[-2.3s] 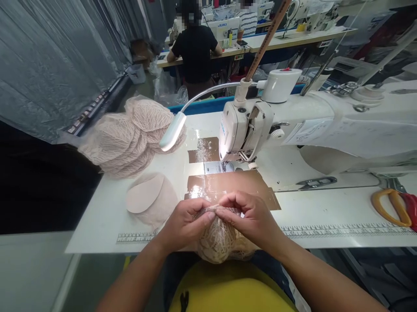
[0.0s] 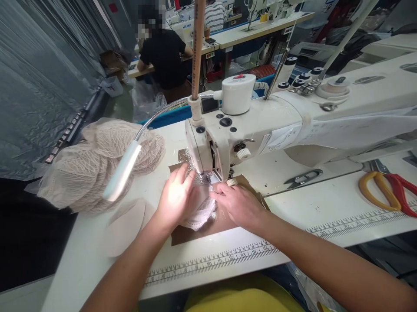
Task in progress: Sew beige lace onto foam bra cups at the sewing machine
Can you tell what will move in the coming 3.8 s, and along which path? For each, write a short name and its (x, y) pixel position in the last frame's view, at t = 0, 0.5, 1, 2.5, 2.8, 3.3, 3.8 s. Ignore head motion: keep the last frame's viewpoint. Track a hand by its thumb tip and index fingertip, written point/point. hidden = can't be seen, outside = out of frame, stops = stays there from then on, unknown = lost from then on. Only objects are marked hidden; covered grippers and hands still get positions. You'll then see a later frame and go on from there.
beige lace-covered bra cup: (197, 204) (194, 202) (191, 200) (186, 196) (201, 235) (208, 228) (202, 218)
left hand: (198, 188)/(199, 181) (199, 185)/(196, 180) (207, 196)/(211, 193) (195, 207)/(206, 198) (195, 223)/(206, 212) (208, 210)/(213, 192) (201, 201)/(210, 186)

